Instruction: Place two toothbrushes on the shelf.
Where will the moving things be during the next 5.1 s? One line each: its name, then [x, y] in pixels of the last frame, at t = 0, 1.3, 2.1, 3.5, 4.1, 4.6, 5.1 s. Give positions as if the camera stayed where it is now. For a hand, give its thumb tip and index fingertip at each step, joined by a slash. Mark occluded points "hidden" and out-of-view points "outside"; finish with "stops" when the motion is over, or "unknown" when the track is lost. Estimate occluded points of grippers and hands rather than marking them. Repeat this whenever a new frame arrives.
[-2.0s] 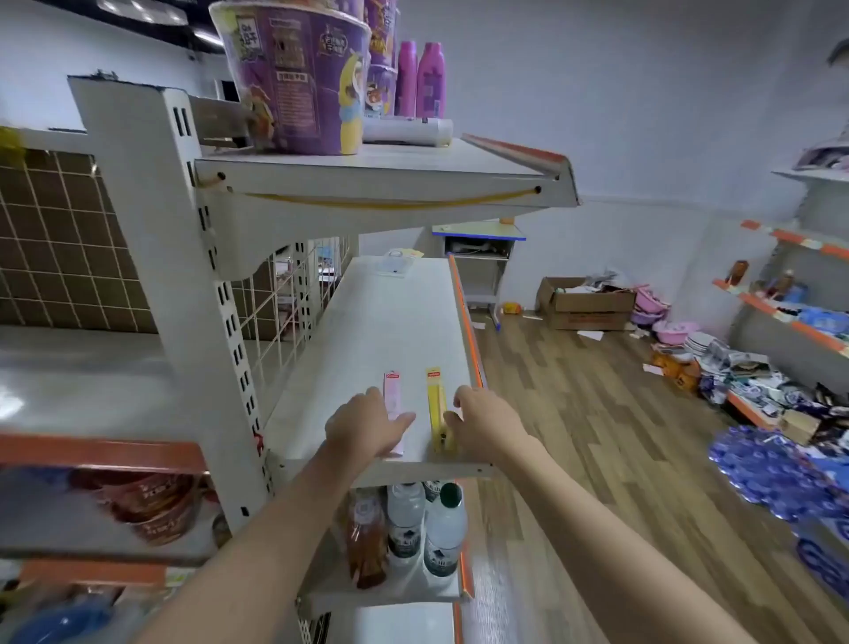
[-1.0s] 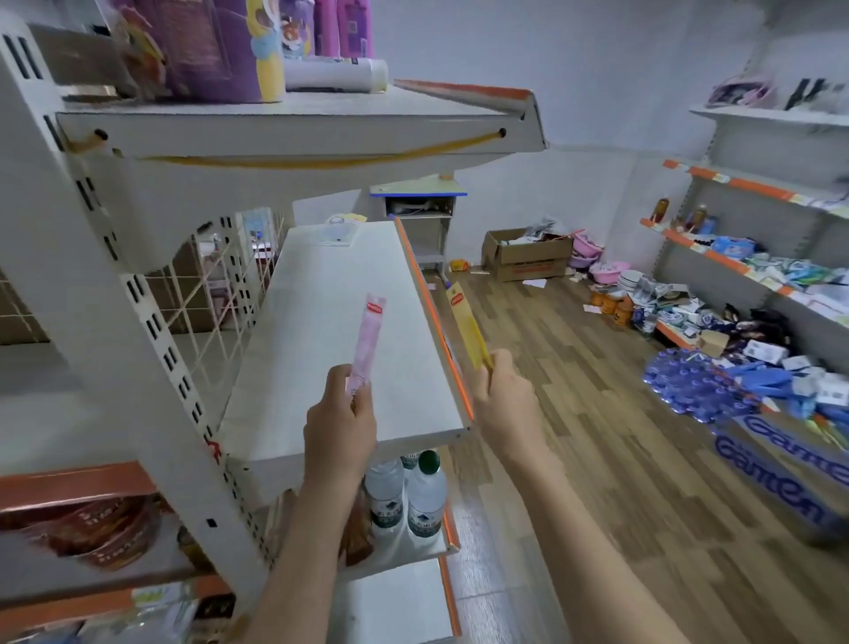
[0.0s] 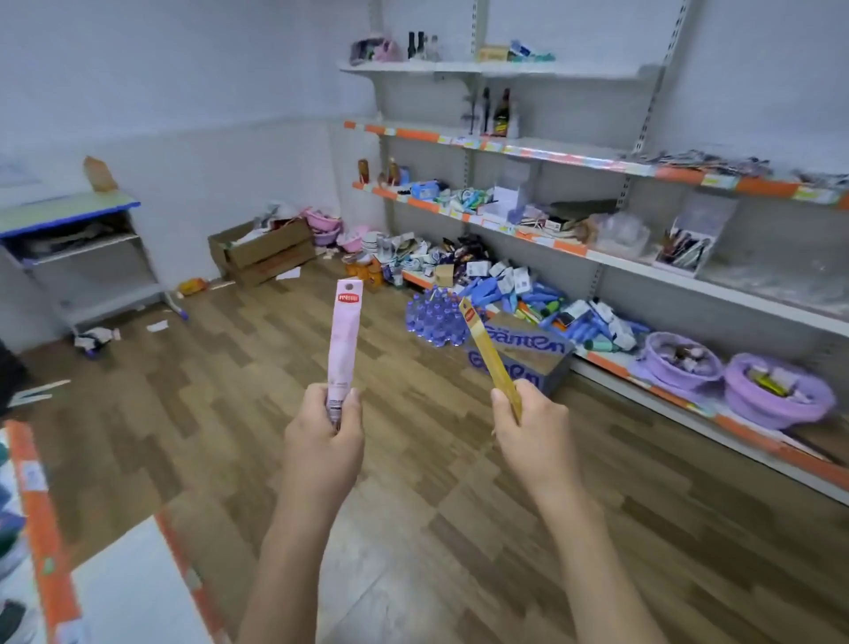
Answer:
pink packaged toothbrush: [342, 348] [591, 168] [711, 147] outside outside outside outside
yellow packaged toothbrush: [491, 356] [672, 199] [785, 167] outside outside outside outside
left hand: [347, 388]/[346, 415] [590, 185]/[586, 195] [706, 156]/[701, 170] outside/[848, 174] outside outside outside
right hand: [496, 387]/[504, 412] [674, 211]/[669, 225] [782, 178]/[779, 193] outside outside outside outside

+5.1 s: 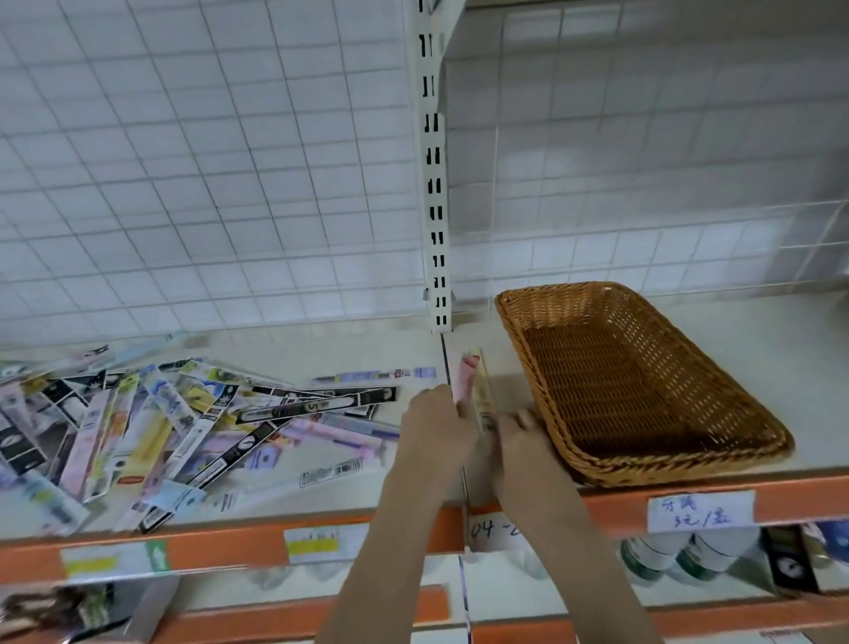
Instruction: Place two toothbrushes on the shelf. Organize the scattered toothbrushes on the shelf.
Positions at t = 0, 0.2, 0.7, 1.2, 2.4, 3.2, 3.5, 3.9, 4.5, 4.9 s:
pink packaged toothbrush: [466, 381] [463, 385] [447, 391] stops
yellow packaged toothbrush: [486, 392] [486, 401] [479, 409] stops
bunch of mostly black toothbrush packs: hidden hidden [352, 407] [352, 407] [372, 411] [218, 361] [260, 363] [319, 408] [272, 324] [209, 320]
bunch of mostly purple toothbrush packs: [378, 374] [378, 374] [378, 374] [361, 381] [413, 352] [322, 388] [325, 399] [368, 376] [350, 356] [322, 344]
left hand: [460, 386]/[450, 407] [450, 393]/[448, 414] [269, 404]/[285, 414] [173, 381]/[189, 390] [310, 398]/[312, 394] [182, 382]/[162, 383] [209, 385]/[198, 402] [275, 432]/[243, 439] [211, 369]/[232, 347] [149, 352]/[168, 354]
right hand: [501, 449]/[492, 414] [501, 450]/[490, 418] [412, 406]/[406, 398] [357, 373]/[364, 359] [407, 375]/[404, 345] [305, 417]/[336, 408] [310, 421]/[343, 415] [345, 405]/[378, 405] [340, 371]/[355, 383] [320, 363]/[330, 374]

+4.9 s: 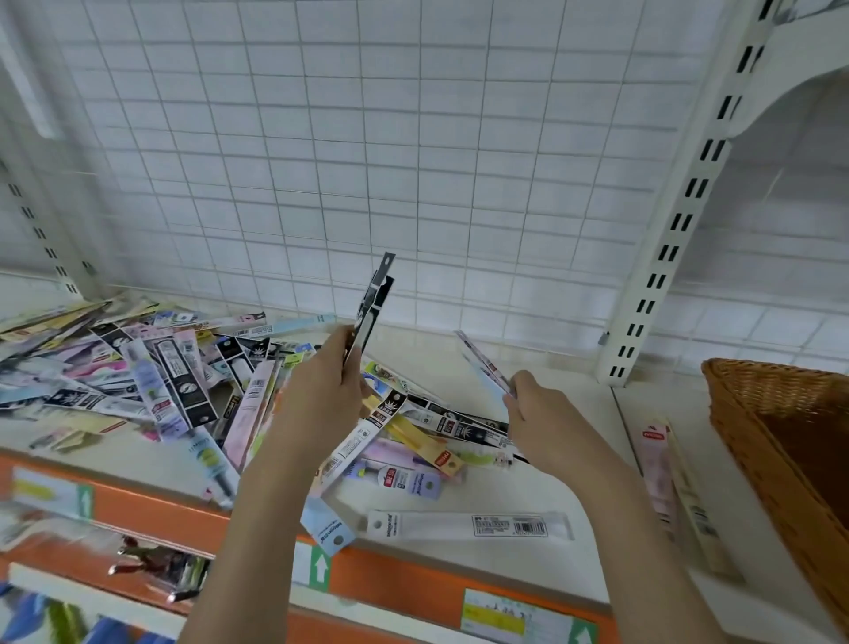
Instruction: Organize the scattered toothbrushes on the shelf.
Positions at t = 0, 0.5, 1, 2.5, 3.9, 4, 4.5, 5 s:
bunch of mostly black toothbrush packs: [369, 312] [386, 393] [326, 326] [342, 347] [284, 308] [288, 311] [306, 337] [343, 360]
bunch of mostly purple toothbrush packs: [487, 368] [491, 381] [397, 388] [461, 352] [381, 338] [376, 328] [374, 335] [417, 350]
left hand: [353, 340]/[367, 346] [372, 426]/[346, 432] [317, 354]/[312, 376] [359, 370]/[322, 383] [291, 323]/[266, 350] [293, 327]/[268, 352] [303, 358]/[266, 373] [337, 397]/[311, 403]
right hand: [504, 393]/[511, 408] [498, 398]/[514, 422] [413, 411]/[430, 419] [449, 374]/[471, 396] [400, 357]/[405, 356] [392, 343]/[400, 341] [398, 355]/[401, 361] [428, 372]/[437, 381]

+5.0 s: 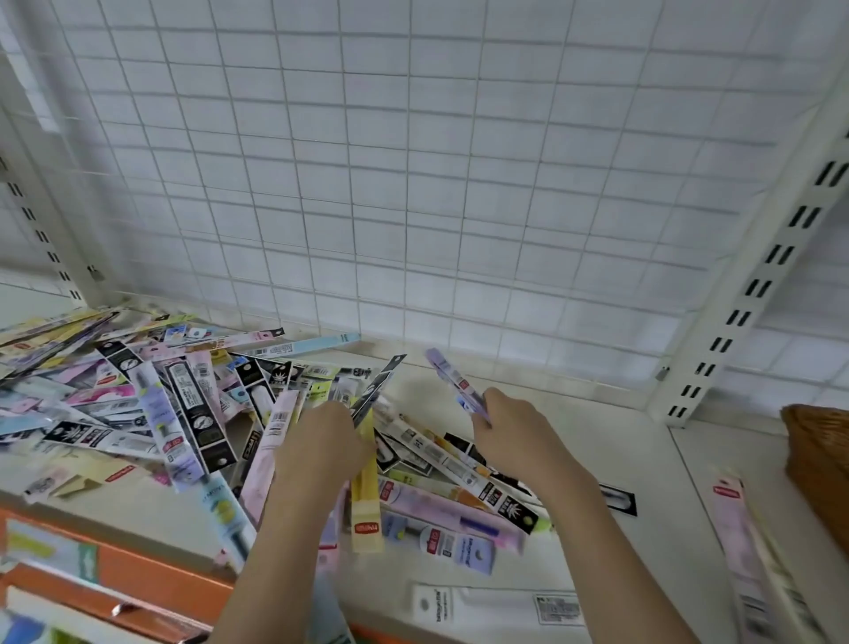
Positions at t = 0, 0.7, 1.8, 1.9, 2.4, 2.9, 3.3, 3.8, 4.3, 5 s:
bunch of mostly black toothbrush packs: [374, 390] [386, 354] [466, 407] [484, 415] [507, 454] [495, 371] [443, 358] [404, 353] [321, 355] [327, 371]
bunch of mostly purple toothbrush packs: [459, 385] [517, 391] [560, 425] [572, 431] [603, 434] [562, 455] [559, 439] [560, 420] [455, 398] [469, 376]
left hand: [370, 436]/[343, 447] [398, 391]/[399, 407] [464, 434]/[463, 453] [475, 448]/[459, 467] [471, 493]/[466, 495] [468, 396]/[477, 377] [436, 388]/[444, 406] [404, 379]/[407, 400] [324, 381]/[316, 423] [327, 404]/[313, 435]
right hand: [471, 411]/[482, 421] [528, 422]/[527, 421] [571, 458]/[591, 467] [574, 461]/[602, 470] [612, 463]/[620, 477] [572, 498]/[593, 501] [568, 473]/[588, 480] [565, 444]/[598, 471] [469, 427]/[486, 429] [482, 408]/[487, 411]

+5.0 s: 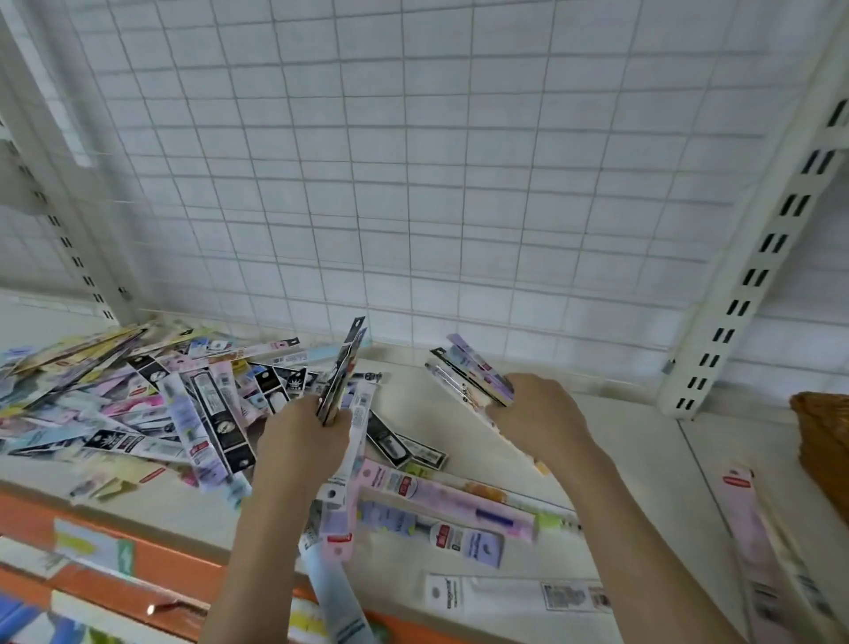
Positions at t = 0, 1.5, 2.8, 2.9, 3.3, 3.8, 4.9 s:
bunch of mostly black toothbrush packs: [340, 374] [349, 372] [404, 416] [400, 422] [351, 435] [241, 451] [306, 408]
bunch of mostly purple toothbrush packs: [475, 376] [463, 464] [523, 551] [512, 544] [518, 454] [407, 464] [465, 446]
left hand: [341, 406]/[328, 435] [365, 418]/[354, 442] [392, 457]/[377, 485] [389, 464]/[373, 493] [345, 475]/[340, 512] [246, 489]/[237, 501] [307, 437]/[297, 446]
right hand: [489, 405]/[494, 409] [441, 506]/[505, 503] [538, 634]/[561, 594] [533, 619]/[555, 584] [529, 501]/[536, 497] [405, 521]/[432, 500] [481, 480]/[491, 481]

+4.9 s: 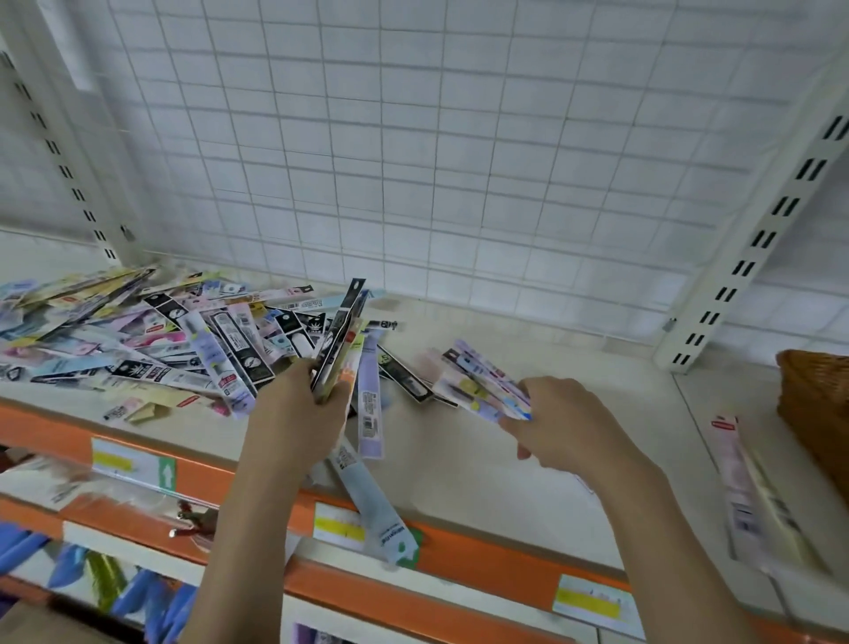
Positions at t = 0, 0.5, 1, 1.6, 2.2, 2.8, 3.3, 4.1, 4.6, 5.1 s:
bunch of mostly black toothbrush packs: [338, 343] [393, 343] [392, 351] [471, 348] [465, 350] [448, 363] [463, 370] [458, 365] [559, 392] [666, 409]
bunch of mostly purple toothbrush packs: [486, 384] [525, 400] [527, 391] [639, 345] [674, 359] [664, 357] [645, 365] [638, 353] [719, 427] [740, 459]
pale pink toothbrush pack with red logo: [458, 381] [509, 417] stops
left hand: [341, 369]/[329, 378] [394, 373]/[379, 391] [392, 382]/[376, 408] [504, 369]/[497, 366] [489, 381]/[474, 382] [475, 391]/[471, 402] [483, 398]/[483, 416] [476, 390]/[485, 402] [582, 402]/[564, 395] [683, 425]/[671, 431]
right hand: [501, 414]/[508, 416] [518, 436]/[544, 432] [550, 435]/[559, 424] [583, 354]/[598, 354] [622, 386]/[641, 377] [596, 377]/[635, 350] [577, 396]/[593, 380] [593, 397]/[602, 402] [702, 456]/[730, 448] [726, 421]/[738, 451]

